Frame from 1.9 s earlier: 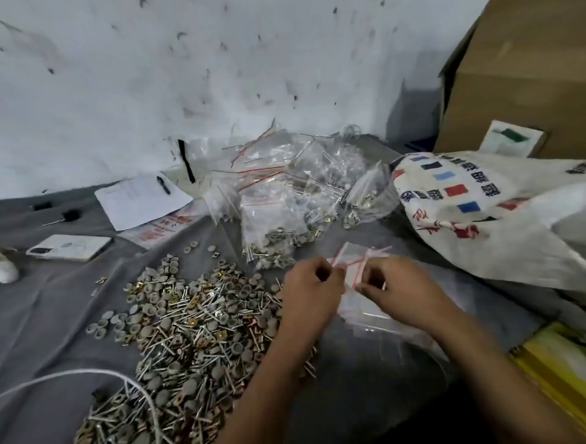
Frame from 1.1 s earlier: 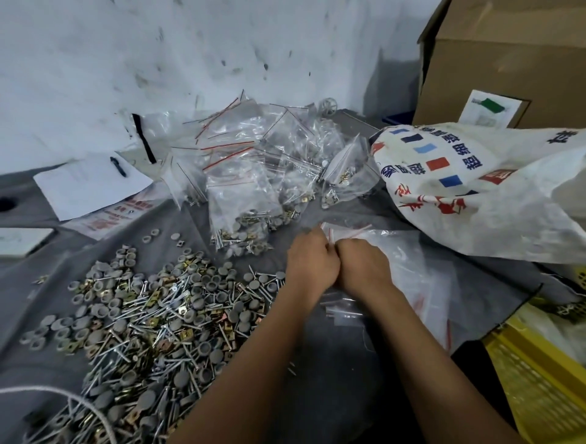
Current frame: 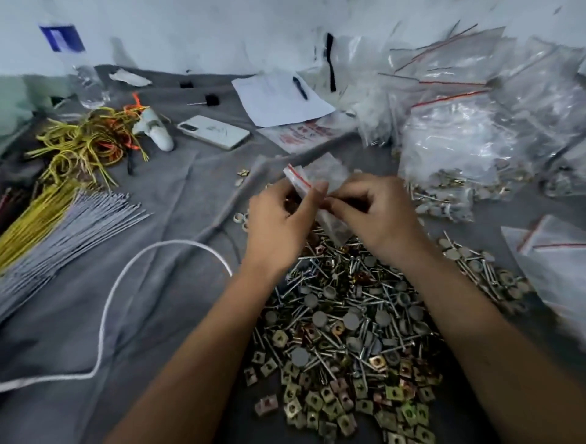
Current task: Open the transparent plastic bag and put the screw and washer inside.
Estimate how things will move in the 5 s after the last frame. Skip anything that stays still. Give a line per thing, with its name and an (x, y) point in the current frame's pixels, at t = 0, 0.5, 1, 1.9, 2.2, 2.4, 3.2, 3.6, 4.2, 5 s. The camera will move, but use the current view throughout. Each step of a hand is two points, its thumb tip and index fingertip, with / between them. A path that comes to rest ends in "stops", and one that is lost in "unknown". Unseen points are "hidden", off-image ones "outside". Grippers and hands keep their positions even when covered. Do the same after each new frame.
small transparent zip bag with red seal: (322, 183) (318, 186) (317, 187) (333, 187) (332, 188) (326, 187) (340, 181) (328, 172) (230, 137) (236, 230)
left hand: (321, 178)/(316, 203) (305, 198)/(315, 203) (318, 197)/(316, 219) (323, 204)/(330, 212) (317, 202)/(331, 205) (322, 205)/(332, 207) (297, 187)/(298, 196) (330, 200)/(318, 212) (233, 172)/(242, 161) (304, 208)/(301, 212)
right hand: (322, 201)/(321, 199) (325, 207)/(342, 207) (314, 225)/(326, 217) (330, 213)/(336, 212) (331, 205)/(336, 208) (335, 202)/(337, 210) (364, 192)/(367, 203) (334, 197)/(349, 185) (359, 212)/(365, 199) (363, 203)/(353, 193)

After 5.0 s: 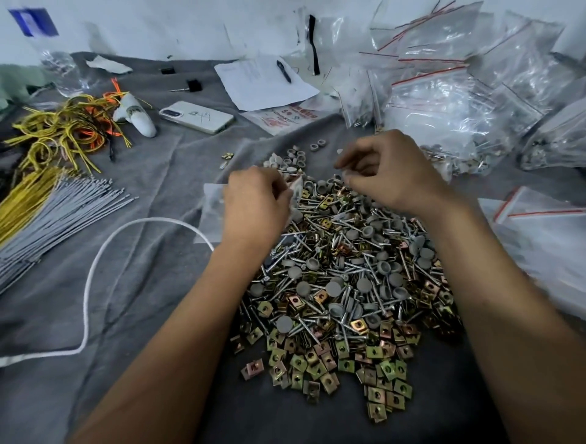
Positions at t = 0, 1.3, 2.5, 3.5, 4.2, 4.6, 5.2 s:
small transparent zip bag with red seal: (220, 209) (276, 214) (295, 216) (289, 215) (283, 224) stops
left hand: (287, 186)/(284, 189) (274, 154)/(281, 157) (290, 179)/(285, 197) stops
right hand: (344, 178)/(334, 167) (305, 197)/(295, 182) (358, 179)/(363, 164) (347, 193)/(349, 185) (316, 190)/(315, 171) (352, 178)/(354, 172) (344, 165)/(345, 155)

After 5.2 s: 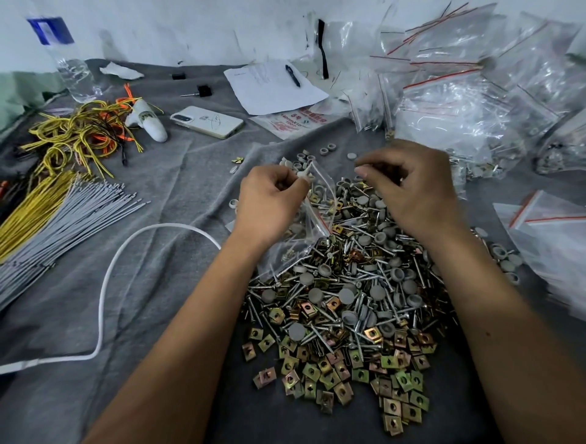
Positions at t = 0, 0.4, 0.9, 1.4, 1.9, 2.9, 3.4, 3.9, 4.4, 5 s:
small transparent zip bag with red seal: (298, 229) (298, 229) (296, 230) (293, 223) (223, 152) (269, 214) (284, 220) (276, 209) (282, 216) (283, 218)
left hand: (302, 180)/(295, 201) (303, 178)/(294, 202) (301, 178)/(295, 200) (292, 175)/(289, 197) (196, 118)/(179, 140) (273, 175)/(271, 195) (288, 182)/(284, 199) (276, 171)/(265, 190) (282, 181)/(277, 199) (287, 182)/(273, 204)
right hand: (357, 170)/(358, 160) (347, 177)/(347, 165) (339, 174)/(340, 165) (339, 220)/(340, 212) (338, 206)/(338, 201) (312, 221)/(317, 203) (308, 191)/(308, 178) (313, 221)/(325, 208) (325, 177)/(324, 168) (329, 184)/(329, 171)

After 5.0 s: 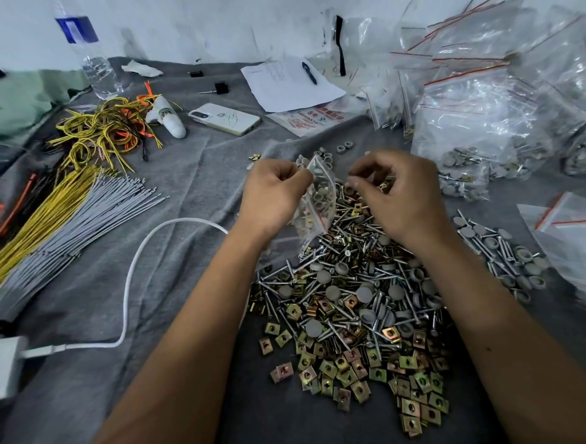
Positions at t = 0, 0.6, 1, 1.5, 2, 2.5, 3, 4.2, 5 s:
small transparent zip bag with red seal: (300, 215) (305, 214) (301, 223) (302, 215) (301, 220) (300, 218) (289, 202) (280, 222) (301, 216)
silver screw: hidden (347, 175) (328, 191) hidden hidden hidden hidden hidden hidden
left hand: (306, 178)/(290, 200) (304, 179)/(293, 201) (312, 180)/(299, 201) (305, 179)/(294, 200) (308, 181)/(301, 201) (304, 178)/(295, 199) (283, 165)/(277, 180) (308, 184)/(304, 206) (301, 178)/(298, 197)
right hand: (347, 181)/(348, 169) (357, 175)/(356, 166) (336, 190)/(336, 179) (336, 228)/(344, 216) (340, 183)/(340, 174) (336, 186)/(335, 165) (330, 215)/(334, 199) (344, 170)/(341, 167) (346, 199)/(347, 194)

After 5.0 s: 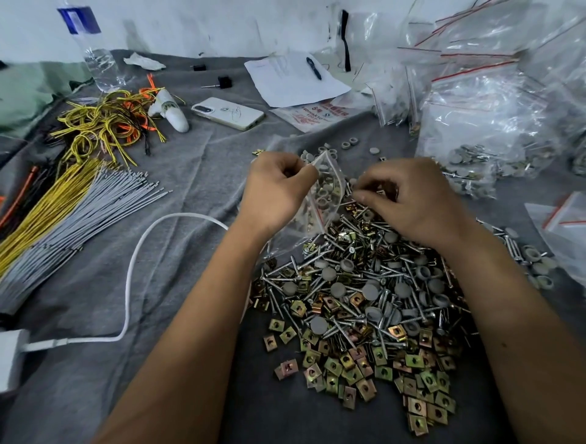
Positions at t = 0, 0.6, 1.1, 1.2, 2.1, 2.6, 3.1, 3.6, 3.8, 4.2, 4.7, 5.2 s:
small transparent zip bag with red seal: (307, 212) (311, 213) (307, 212) (307, 211) (306, 211) (311, 214) (310, 214) (313, 213) (314, 217) (317, 226) (316, 231) (333, 226)
square brass clip washer: hidden hidden hidden hidden hidden hidden (356, 176) (346, 181) (342, 181) (346, 178) hidden hidden
left hand: (307, 174)/(304, 192) (311, 175)/(307, 197) (310, 176)/(304, 195) (310, 176)/(303, 193) (310, 174)/(296, 194) (314, 177)/(307, 199) (314, 177)/(305, 199) (314, 179)/(307, 199) (317, 179)/(312, 189) (336, 185)/(339, 177) (339, 184)/(343, 191) (345, 179)/(340, 188)
right hand: (352, 195)/(353, 190) (354, 180)/(358, 166) (357, 189)/(355, 180) (351, 201)/(348, 194) (342, 217)/(343, 211) (352, 181)/(360, 168) (357, 168)/(357, 163) (347, 189)/(345, 171) (346, 189)/(342, 170) (347, 186)/(349, 167) (347, 179)/(345, 175) (355, 177)/(361, 182)

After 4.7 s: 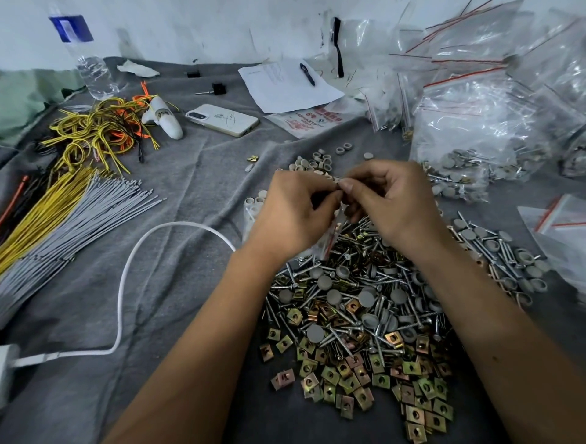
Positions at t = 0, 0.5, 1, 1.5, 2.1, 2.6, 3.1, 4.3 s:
small transparent zip bag with red seal: (311, 238) (328, 232) (268, 224) (315, 228) (314, 225) (294, 227) (294, 227) (295, 202)
square brass clip washer: hidden hidden hidden (391, 181) (370, 181) hidden hidden hidden
left hand: (334, 190)/(337, 198) (339, 186)/(334, 195) (372, 197)/(355, 186) (320, 210)/(318, 202) (326, 220)/(331, 205) (249, 135)/(270, 143) (259, 152)/(267, 161) (265, 151)/(248, 163)
right hand: (342, 185)/(339, 182) (349, 183)/(355, 188) (384, 216)/(388, 206) (381, 191)/(380, 182) (361, 188)/(363, 192) (356, 191)/(356, 198) (331, 240)/(334, 223) (335, 186)/(334, 184)

